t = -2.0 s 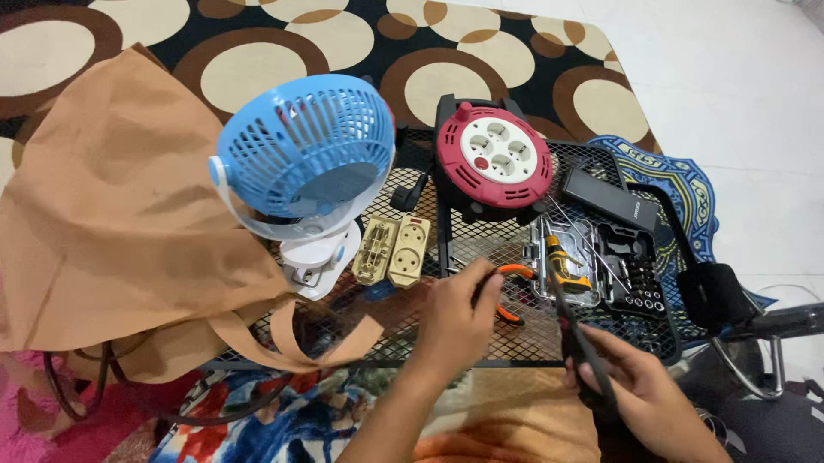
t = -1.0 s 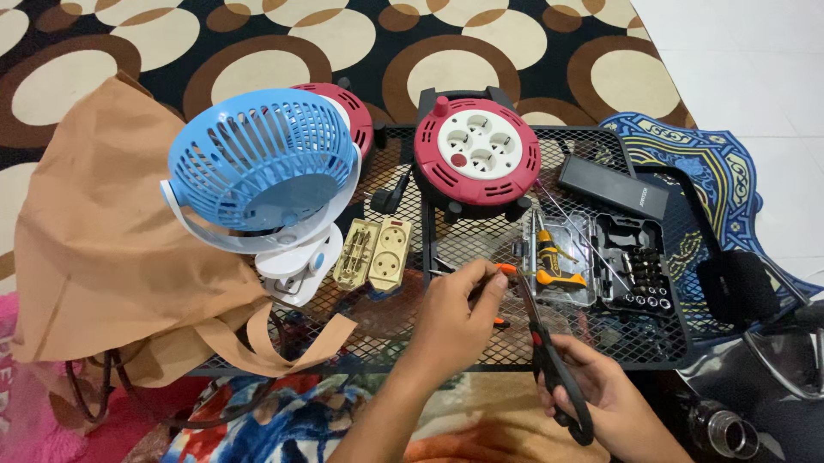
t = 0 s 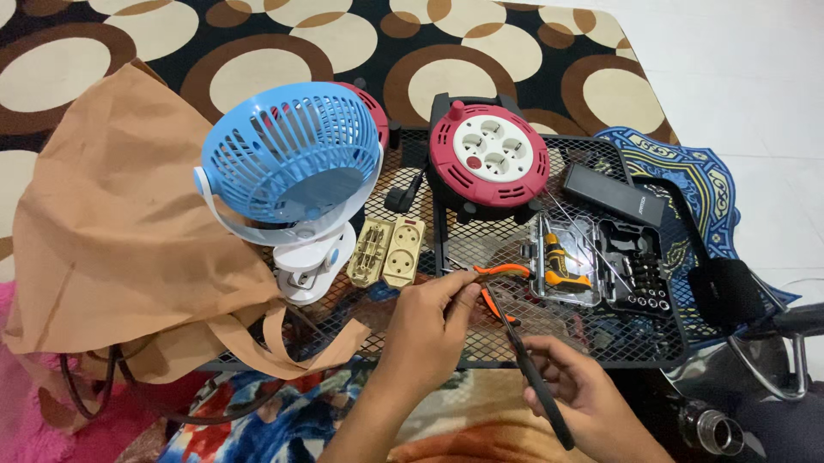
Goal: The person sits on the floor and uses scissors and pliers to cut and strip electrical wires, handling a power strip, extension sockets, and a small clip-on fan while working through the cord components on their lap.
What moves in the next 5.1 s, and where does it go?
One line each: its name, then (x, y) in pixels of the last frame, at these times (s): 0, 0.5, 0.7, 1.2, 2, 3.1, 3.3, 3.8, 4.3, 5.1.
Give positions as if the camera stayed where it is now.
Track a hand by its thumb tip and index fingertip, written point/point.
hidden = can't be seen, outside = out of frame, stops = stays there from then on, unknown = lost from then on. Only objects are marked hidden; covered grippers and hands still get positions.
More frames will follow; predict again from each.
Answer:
black-handled scissors: (524, 360) (515, 346) (515, 346) (511, 351) (511, 354) (512, 350) (510, 352) (507, 355) (503, 352) (498, 346)
short thin electrical wire: (480, 278) (468, 270) (465, 267) (466, 269) (455, 271) (448, 272) (453, 276) (460, 277) (452, 279) (439, 276)
left hand: (479, 287)/(481, 278) (464, 274)/(463, 278) (461, 270)/(461, 274) (462, 273)/(462, 279) (451, 278)/(450, 281) (441, 279)/(449, 264) (448, 287)/(448, 272) (458, 283)/(454, 275) (450, 287)/(446, 279) (436, 282)/(432, 275)
right hand: (524, 401)/(517, 351) (518, 380)/(507, 334) (516, 379)/(504, 334) (510, 385)/(500, 338) (511, 386)/(501, 339) (509, 372)/(499, 337) (507, 373)/(496, 338) (504, 377)/(496, 340) (497, 371)/(491, 336) (490, 360)/(483, 330)

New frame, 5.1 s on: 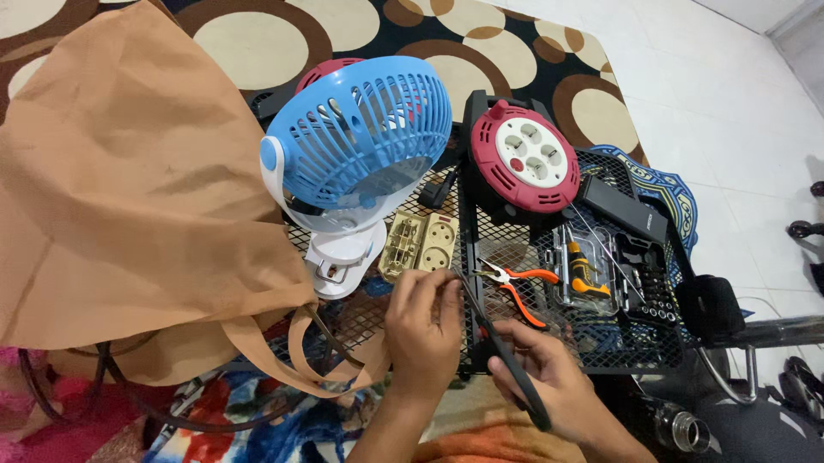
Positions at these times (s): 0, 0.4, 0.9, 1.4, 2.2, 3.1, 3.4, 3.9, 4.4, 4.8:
black-handled scissors: (500, 349) (500, 346) (502, 348) (503, 338) (495, 343) (502, 356) (508, 362) (511, 353) (506, 365) (508, 365)
short thin electrical wire: (458, 277) hidden hidden hidden hidden (464, 290) (465, 289) (455, 277) (450, 286) (471, 296)
left hand: (455, 282)/(450, 275) (459, 288)/(453, 277) (454, 286)/(450, 275) (457, 292)/(456, 285) (462, 298)/(457, 291) (469, 301)/(458, 289) (466, 300)/(442, 279) (444, 297)/(447, 292) (452, 299)/(458, 307) (472, 307)/(465, 293)
right hand: (493, 363)/(483, 332) (493, 361)/(482, 331) (497, 366)/(486, 337) (494, 350)/(478, 331) (489, 359)/(473, 336) (496, 374)/(479, 349) (504, 384)/(484, 354) (505, 375)/(491, 345) (504, 394)/(488, 346) (503, 391)/(486, 349)

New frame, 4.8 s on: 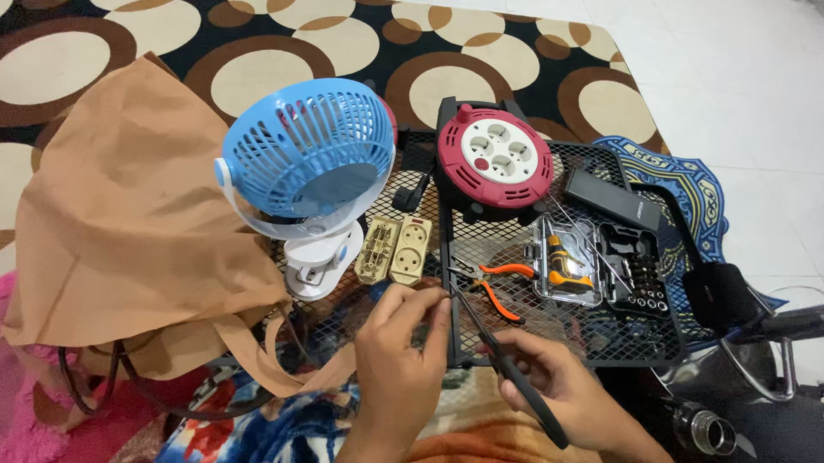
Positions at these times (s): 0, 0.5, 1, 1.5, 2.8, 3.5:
black-handled scissors: (505, 363) (503, 361) (508, 358) (495, 368) (499, 330) (499, 339)
short thin electrical wire: (445, 292) (460, 295) (450, 290) (448, 286) (435, 269) (449, 272)
left hand: (446, 303)/(441, 290) (460, 309)/(453, 295) (438, 303)/(435, 283) (437, 295)/(434, 286) (434, 281)/(435, 273) (438, 279)/(443, 273)
right hand: (498, 388)/(484, 347) (495, 387)/(480, 347) (504, 386)/(492, 346) (492, 397)/(479, 354) (493, 351)/(479, 315) (492, 356)/(475, 324)

